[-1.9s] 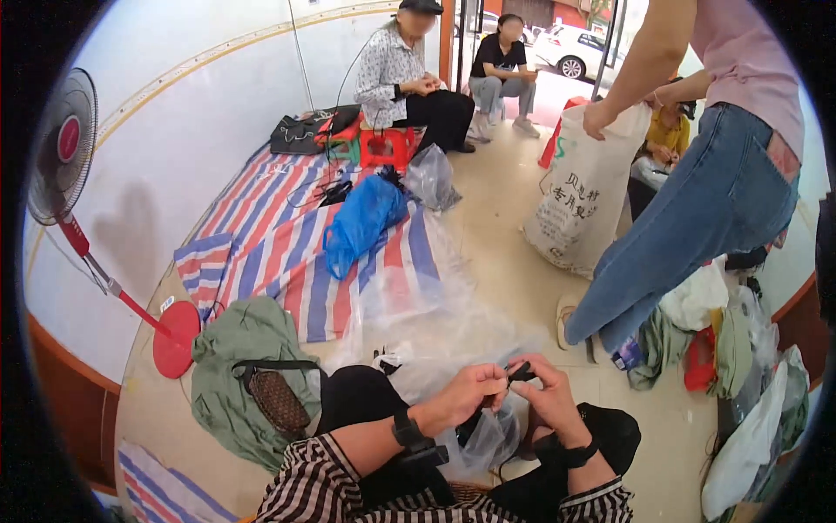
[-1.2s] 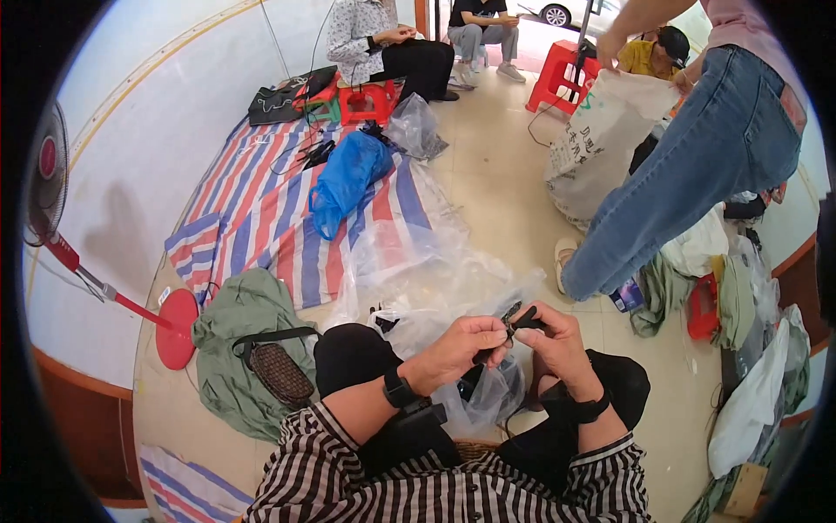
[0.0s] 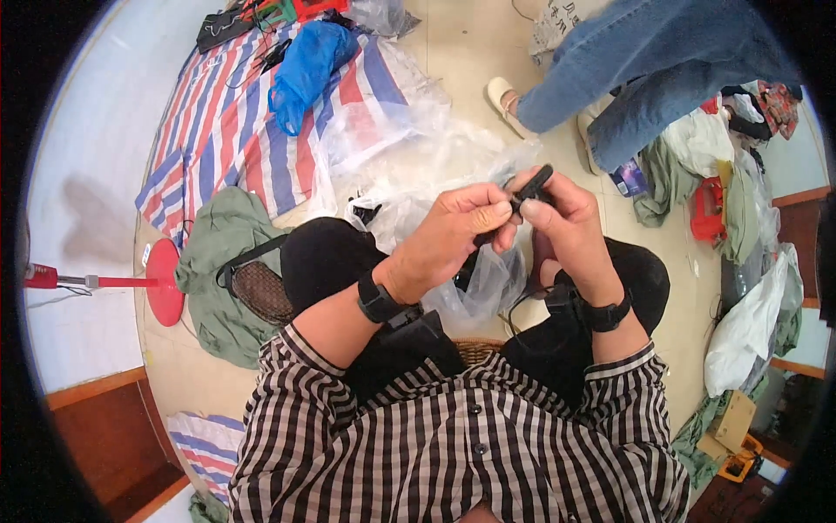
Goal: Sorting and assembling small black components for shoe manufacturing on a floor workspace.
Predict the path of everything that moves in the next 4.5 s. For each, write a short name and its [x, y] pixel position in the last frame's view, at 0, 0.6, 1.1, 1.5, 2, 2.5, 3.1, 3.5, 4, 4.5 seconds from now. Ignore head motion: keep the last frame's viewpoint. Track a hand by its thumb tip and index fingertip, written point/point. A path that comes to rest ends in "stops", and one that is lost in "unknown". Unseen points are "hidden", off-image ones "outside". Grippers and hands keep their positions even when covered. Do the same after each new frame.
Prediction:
black strap with metal buckle: [519, 200] [503, 210] [521, 190] [505, 210] [516, 210] [514, 202] [516, 209] [521, 213] [518, 220] [516, 228]
left hand: [505, 202]/[512, 220] [501, 209]/[510, 212] [509, 204]/[512, 194] [498, 212]/[498, 215] [503, 206]/[504, 219] [488, 193]/[494, 211] [494, 202]/[499, 219] [491, 205]/[493, 226] [480, 211]/[486, 227] [473, 212]/[474, 233]
right hand: [526, 208]/[516, 197] [507, 214]/[501, 204] [526, 208]/[527, 185] [515, 223]/[510, 201] [519, 224]/[519, 201] [512, 217]/[514, 194] [512, 221]/[515, 197] [511, 223]/[522, 198] [505, 232]/[518, 204] [503, 241]/[520, 213]

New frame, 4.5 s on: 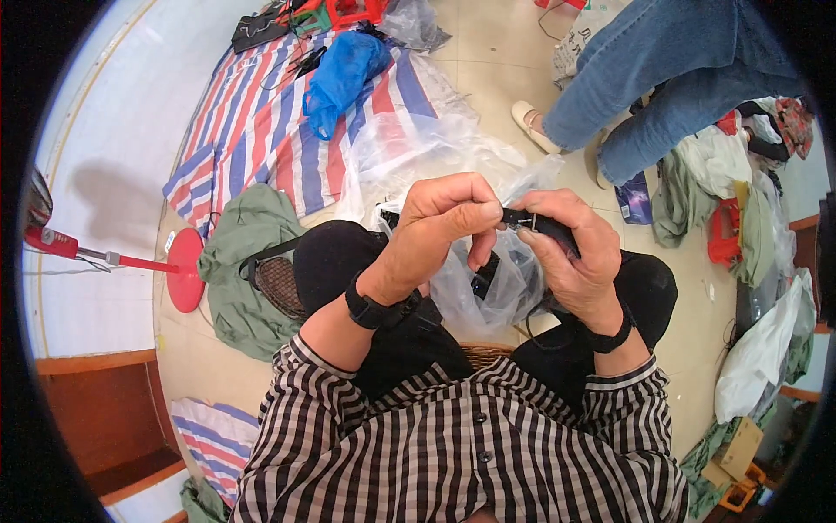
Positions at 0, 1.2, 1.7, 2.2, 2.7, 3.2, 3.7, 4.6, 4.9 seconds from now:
black strap with metal buckle: [532, 221] [522, 235] [534, 237] [531, 248] [527, 250] [523, 260] stops
left hand: [493, 204]/[493, 225] [500, 228]/[501, 243] [507, 236]/[514, 244] [500, 238]/[493, 252] [501, 251]/[503, 251] [503, 260]/[501, 261] [508, 269]/[507, 267] stops
right hand: [520, 234]/[535, 206] [515, 253]/[518, 223] [524, 251]/[531, 227] [521, 257]/[538, 229] [521, 262]/[531, 234] [517, 274]/[522, 242] [520, 281]/[528, 251] [548, 279]/[535, 258] [538, 266]/[532, 255]

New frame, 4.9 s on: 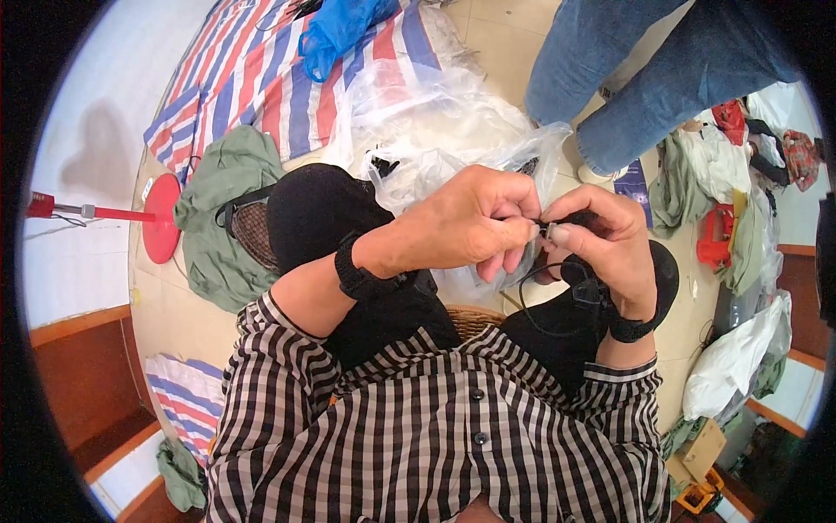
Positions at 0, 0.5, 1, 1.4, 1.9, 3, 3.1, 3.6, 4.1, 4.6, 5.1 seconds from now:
black strap with metal buckle: [546, 228] [546, 228] [552, 220] [560, 224] [563, 224] [555, 237] [554, 238] [547, 240] [546, 236] [535, 196] [531, 174]
left hand: [533, 233]/[530, 234] [536, 240]/[529, 235] [536, 224]/[531, 224] [539, 218]/[537, 224] [546, 226]/[533, 229] [531, 241]/[527, 237] [531, 243]/[527, 238] [536, 246]/[531, 239] [539, 238]/[529, 249] [521, 194]/[518, 204] [515, 173]/[512, 190]
right hand: [557, 234]/[552, 221] [557, 232]/[556, 221] [547, 238]/[553, 207] [551, 243]/[558, 210] [552, 239]/[562, 210] [546, 252]/[561, 224] [547, 253]/[562, 225] [556, 251]/[557, 236] [549, 242]/[552, 232] [537, 211]/[542, 191] [528, 191]/[536, 165]

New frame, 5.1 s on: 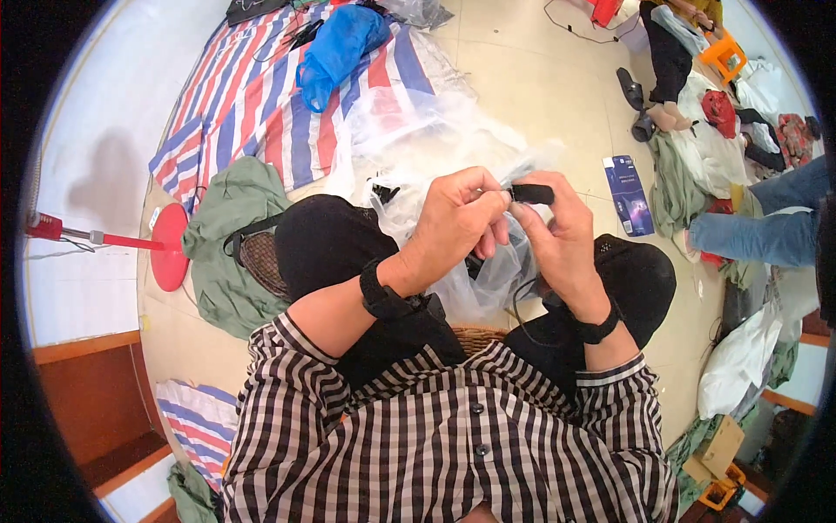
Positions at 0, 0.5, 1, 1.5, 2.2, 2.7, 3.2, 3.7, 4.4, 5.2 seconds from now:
black strap with metal buckle: [520, 194] [518, 200] [519, 201] [530, 204] [523, 182] [524, 178] [526, 185] [527, 186] [524, 185] [530, 222]
left hand: [504, 195]/[503, 210] [516, 201]/[511, 200] [521, 196]/[521, 207] [525, 215]/[523, 221] [521, 193]/[522, 194] [518, 189]/[517, 190] [517, 196]/[513, 199] [515, 193]/[518, 195] [519, 198]/[521, 197] [521, 232]/[525, 230]
right hand: [519, 210]/[524, 185] [533, 195]/[526, 206] [534, 195]/[529, 206] [550, 189]/[541, 195] [549, 182]/[538, 180] [543, 182]/[537, 194] [541, 194]/[545, 209] [542, 195]/[548, 210] [535, 187]/[530, 180] [552, 213]/[544, 217]

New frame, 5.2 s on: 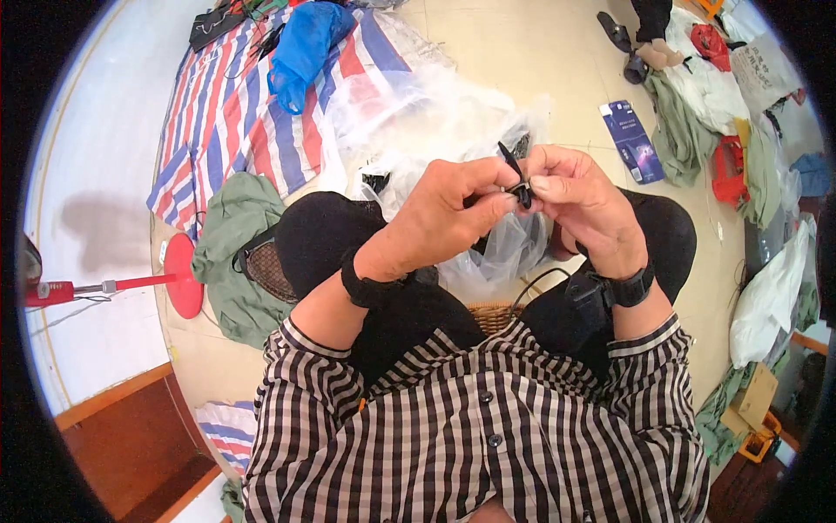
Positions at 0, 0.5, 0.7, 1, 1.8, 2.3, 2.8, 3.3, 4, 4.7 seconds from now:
black strap with metal buckle: [517, 190] [517, 168] [521, 166] [346, 46] [353, 188] [380, 181] [359, 167] [370, 128] hidden hidden
bunch of buckled black straps: [375, 180] [375, 180] [375, 180] [375, 180] [375, 180] [385, 178] [360, 164] [375, 128] stops
left hand: [508, 202]/[513, 199] [508, 181]/[511, 186] [509, 177]/[510, 182] [327, 101]/[336, 92] [351, 203]/[349, 202] [397, 194]/[381, 195] [374, 183]/[369, 182] [380, 153]/[373, 147] [369, 229]/[371, 220] [428, 74]/[458, 58]
right hand: [539, 175]/[532, 181] [549, 133]/[535, 137] [536, 144]/[526, 151] [534, 149]/[513, 146] [505, 177]/[500, 180] [508, 184]/[504, 189] [511, 191]/[506, 197] [510, 196]/[504, 201] [505, 203]/[501, 209] [491, 135]/[485, 139]

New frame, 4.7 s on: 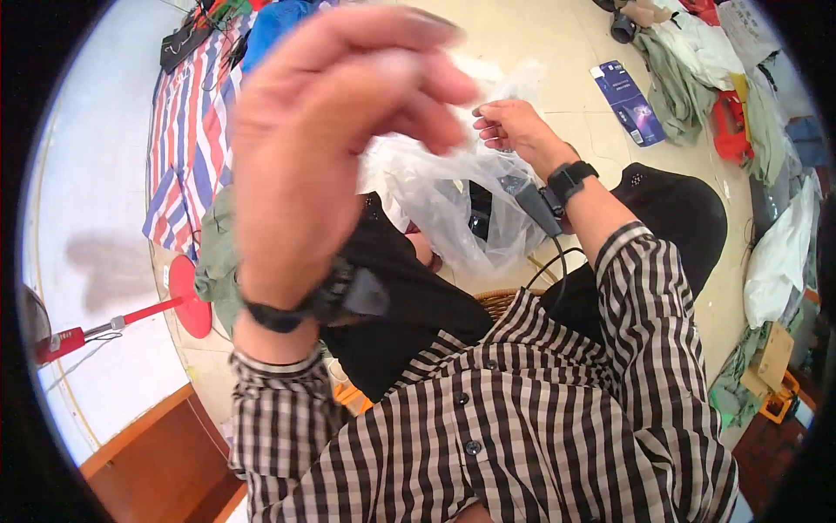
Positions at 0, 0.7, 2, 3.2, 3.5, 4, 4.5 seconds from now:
bundle of plain black straps: hidden hidden hidden [462, 184] [475, 187] [506, 192] [512, 97]
left hand: [377, 55]/[416, 29] [433, 84]/[453, 78] [445, 92]/[468, 88] [458, 107]/[476, 107] [466, 111]/[483, 111] [460, 107]/[467, 95] [503, 140]/[505, 95]
right hand: [480, 109]/[474, 114] [526, 143]/[523, 141] [483, 202]/[482, 200] [482, 209]/[478, 206] [477, 200]/[475, 195] [495, 176]/[491, 185] [505, 102]/[492, 95]

